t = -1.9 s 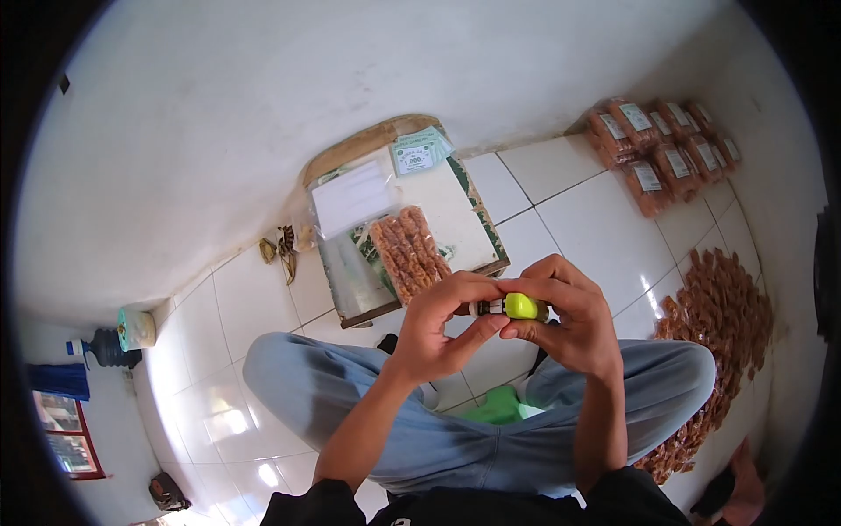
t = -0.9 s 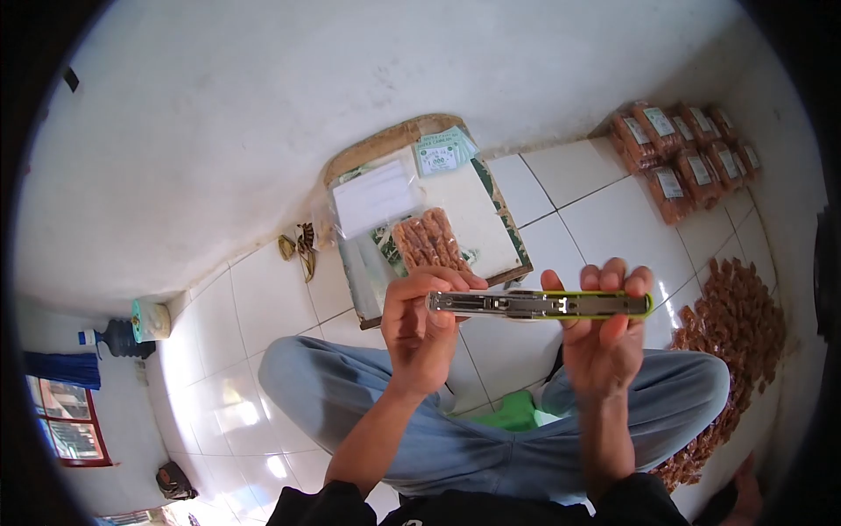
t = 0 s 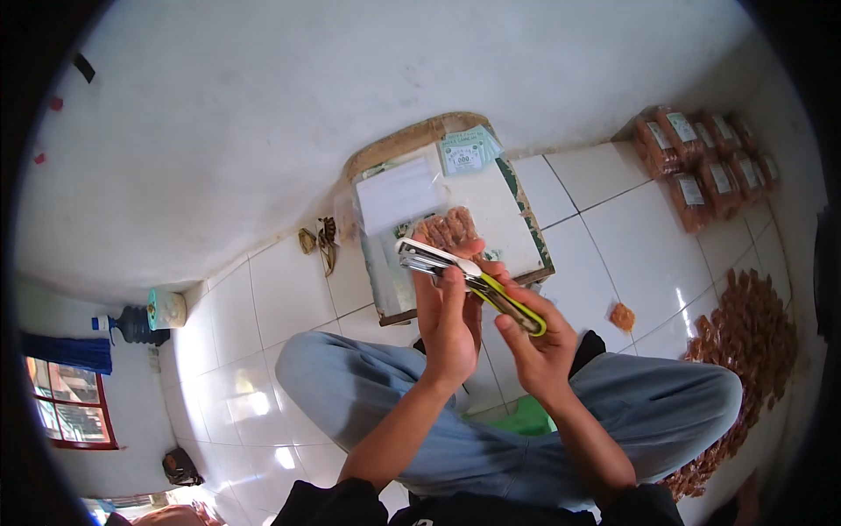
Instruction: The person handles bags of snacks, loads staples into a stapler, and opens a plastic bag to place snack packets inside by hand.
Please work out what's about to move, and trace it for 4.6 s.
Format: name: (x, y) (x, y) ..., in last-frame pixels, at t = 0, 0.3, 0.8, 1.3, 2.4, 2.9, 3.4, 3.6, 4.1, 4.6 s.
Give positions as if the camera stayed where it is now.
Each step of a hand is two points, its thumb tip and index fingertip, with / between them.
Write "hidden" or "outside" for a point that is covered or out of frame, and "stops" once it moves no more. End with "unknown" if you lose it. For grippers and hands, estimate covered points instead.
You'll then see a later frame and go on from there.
lime green and white stapler: (473, 279) (439, 290) (453, 290) (467, 227) (489, 234) (474, 225) stops
small blue staple box: (541, 294) (541, 294) (532, 293) hidden (550, 218) (544, 205) (538, 193) (538, 194) (529, 194) (528, 199)
left hand: (453, 270)/(426, 230) (406, 256)/(426, 238) (440, 245)/(462, 246) (465, 176)/(482, 197) (536, 204)/(530, 206) (520, 192)/(517, 195) (506, 186)/(506, 190) (507, 185)/(510, 191) (500, 182)/(505, 194) (500, 180)/(502, 199)
right hand: (500, 320)/(510, 287) (469, 340)/(477, 302) (524, 294)/(550, 287) (553, 284)/(556, 280) (546, 243)/(561, 192) (544, 234)/(568, 188) (550, 224)/(561, 186) (555, 222)/(563, 190) (575, 219)/(566, 182) (551, 233)/(555, 219)

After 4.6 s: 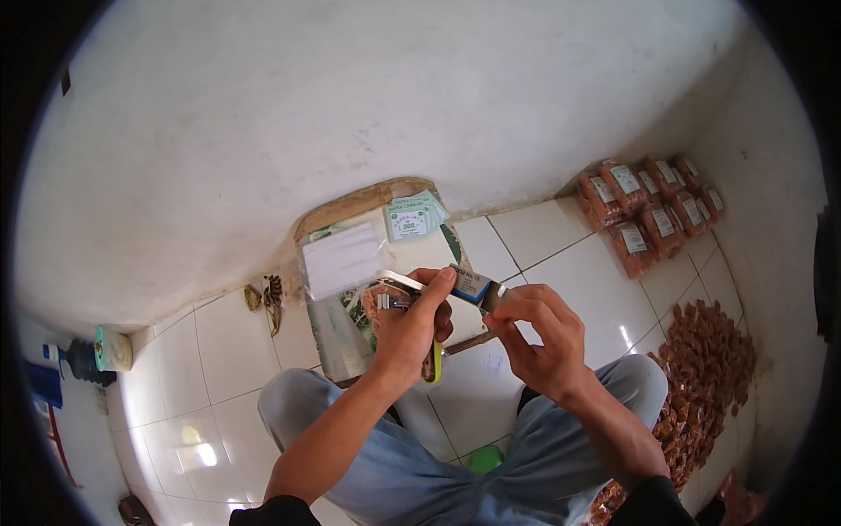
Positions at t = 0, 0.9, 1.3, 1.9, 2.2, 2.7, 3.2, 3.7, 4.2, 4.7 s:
lime green and white stapler: (423, 313) (420, 318) (418, 319) (417, 321) (423, 319) (435, 324) (439, 326) (440, 325) (439, 326) (446, 329)
small blue staple box: (476, 287) (457, 279) (452, 280) (452, 281) (458, 284) (467, 293) (473, 299) stops
left hand: (449, 269)/(450, 285) (447, 274)/(453, 268) (460, 277)/(455, 283) (464, 279)/(456, 283) (469, 280)/(461, 288) (475, 291)/(470, 302) (485, 299)/(475, 311) (485, 303)/(476, 307) stops
right hand: (497, 318)/(501, 309) (509, 307)/(507, 293) (501, 311)/(490, 292) (507, 309)/(507, 292) (509, 308)/(508, 291) (502, 313)/(501, 302) (508, 319)/(507, 309) (509, 319)/(511, 317) (507, 318)/(511, 312) (511, 315)/(518, 317)

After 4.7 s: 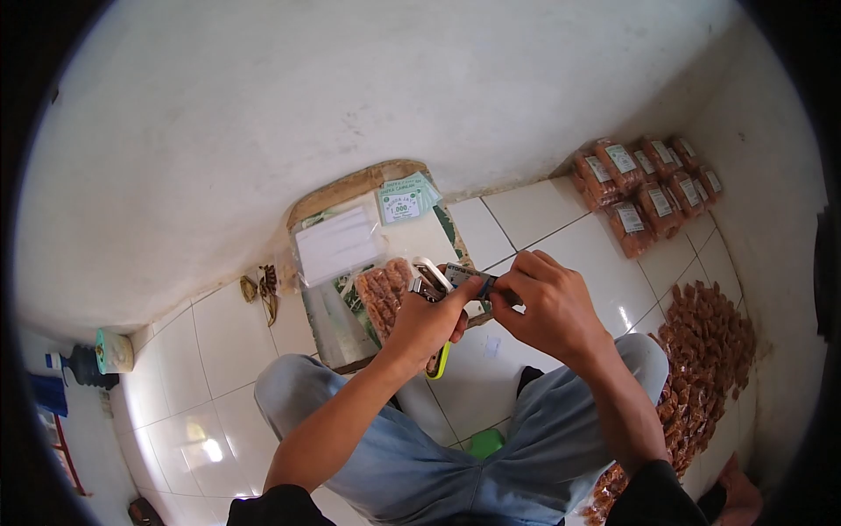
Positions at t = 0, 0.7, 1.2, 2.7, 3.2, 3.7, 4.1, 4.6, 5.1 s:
lime green and white stapler: (438, 309) (432, 308) (437, 307) (433, 314) (430, 315) (422, 316) stops
small blue staple box: (470, 281) (438, 291) (427, 291) (419, 295) (418, 287) (407, 294) (402, 309) (397, 303) (408, 296)
strip of metal staples: hidden hidden hidden (503, 278) (505, 281) (522, 248) (535, 240) (531, 240) (508, 236)
left hand: (477, 286)/(466, 287) (469, 271)/(468, 288) (470, 281)/(464, 288) (474, 275)/(469, 289) (471, 272)/(468, 285) (460, 272)/(455, 276) (457, 273)/(457, 285) (451, 269)/(451, 280) (450, 264)/(452, 275)

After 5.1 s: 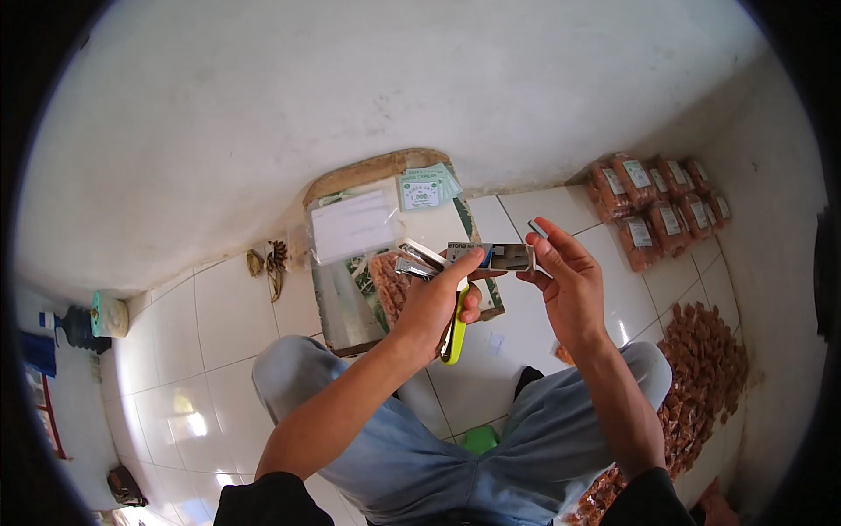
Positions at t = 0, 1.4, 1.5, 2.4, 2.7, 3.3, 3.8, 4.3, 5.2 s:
lime green and white stapler: (448, 295) (434, 300) (432, 304) (443, 307) (443, 309) (445, 314) (461, 322) (475, 326) (480, 338)
small blue staple box: (482, 256) (519, 293) (526, 300) (486, 334) (484, 341) (484, 341) (484, 341) hidden hidden
strip of metal staples: (537, 229) (534, 257) (542, 272) hidden hidden hidden (521, 269) (529, 264) (536, 267)
left hand: (482, 249)/(481, 261) (463, 250)/(460, 281) (460, 252)/(455, 290) (435, 247)/(464, 289) (425, 241)/(467, 298) (443, 247)/(467, 299) (463, 255)/(477, 318) (480, 275)/(495, 315) (518, 344)/(505, 315)
right hand: (541, 241)/(534, 223) (529, 266)/(536, 252) (534, 282)/(541, 272) (495, 335)/(505, 332) (498, 333)/(505, 331) (543, 292)/(546, 288) (530, 276)/(523, 259) (530, 284)/(529, 257) (531, 284)/(533, 259)

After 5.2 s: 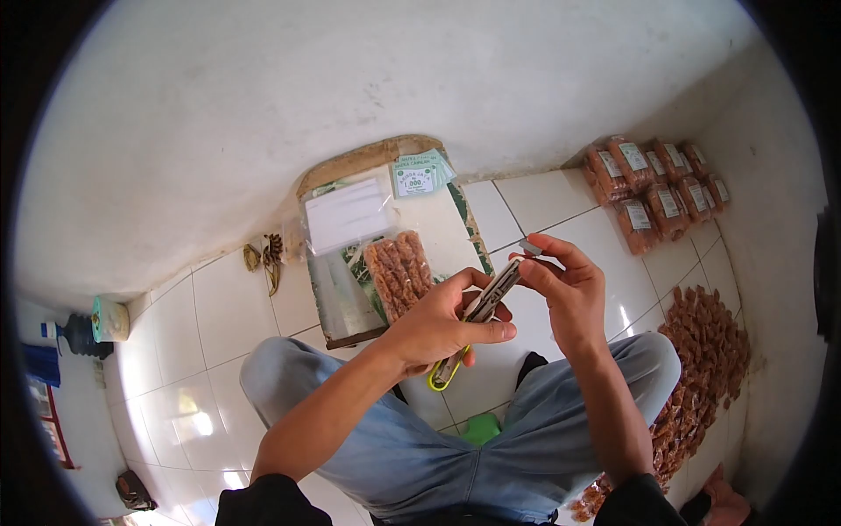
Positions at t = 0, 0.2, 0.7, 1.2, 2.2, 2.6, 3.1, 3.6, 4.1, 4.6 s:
strip of metal staples: (531, 247) (530, 247) (541, 267) (516, 285) (511, 289) (511, 291) (512, 292) hidden hidden hidden
left hand: (515, 326)/(501, 297) (514, 317)/(506, 296) (512, 314)/(511, 309) (515, 315)/(510, 318) (513, 317)/(505, 322) (514, 317)/(506, 322) (515, 319)/(507, 322) (518, 320)/(512, 318) (517, 316)/(510, 317) (502, 302)/(506, 312)
right hand: (526, 265)/(528, 239) (531, 259)/(528, 240) (555, 272)/(544, 256) (530, 300)/(525, 283) (532, 294)/(525, 282) (532, 297)/(522, 284) (530, 295)/(525, 283) (553, 275)/(544, 265) (544, 287)/(535, 271) (525, 298)/(521, 276)

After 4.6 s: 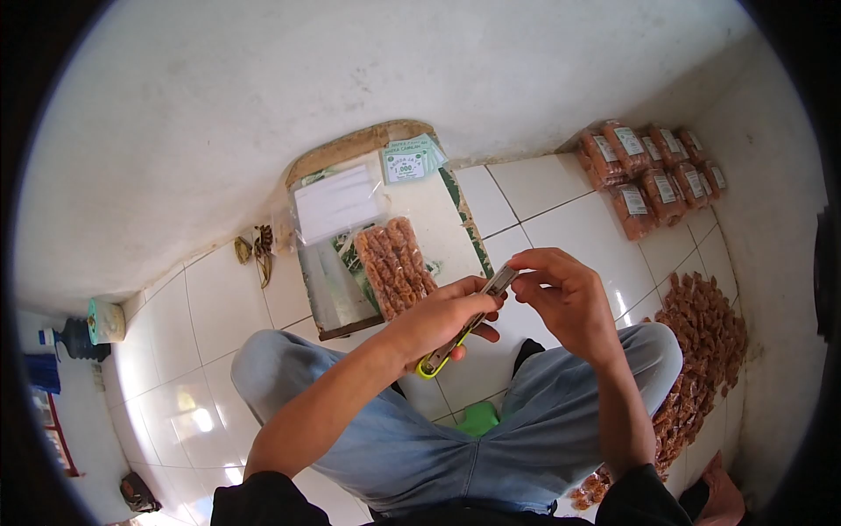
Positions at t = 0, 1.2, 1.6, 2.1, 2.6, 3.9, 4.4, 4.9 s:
lime green and white stapler: (468, 322) (469, 279) (491, 283) (467, 249) (460, 247) stops
left hand: (496, 289)/(501, 300) (429, 243)/(493, 270) (474, 264)/(468, 273) (382, 289)/(351, 279) (405, 324)/(406, 325) (391, 340)/(384, 336) (409, 337)/(402, 327) (403, 312)/(403, 313)
right hand: (521, 285)/(516, 262) (462, 312)/(483, 248) (487, 264)/(472, 269) (457, 253)/(468, 238) (450, 252)/(462, 235) (433, 328)/(430, 326) (426, 327)/(427, 324) (424, 304)/(429, 297)

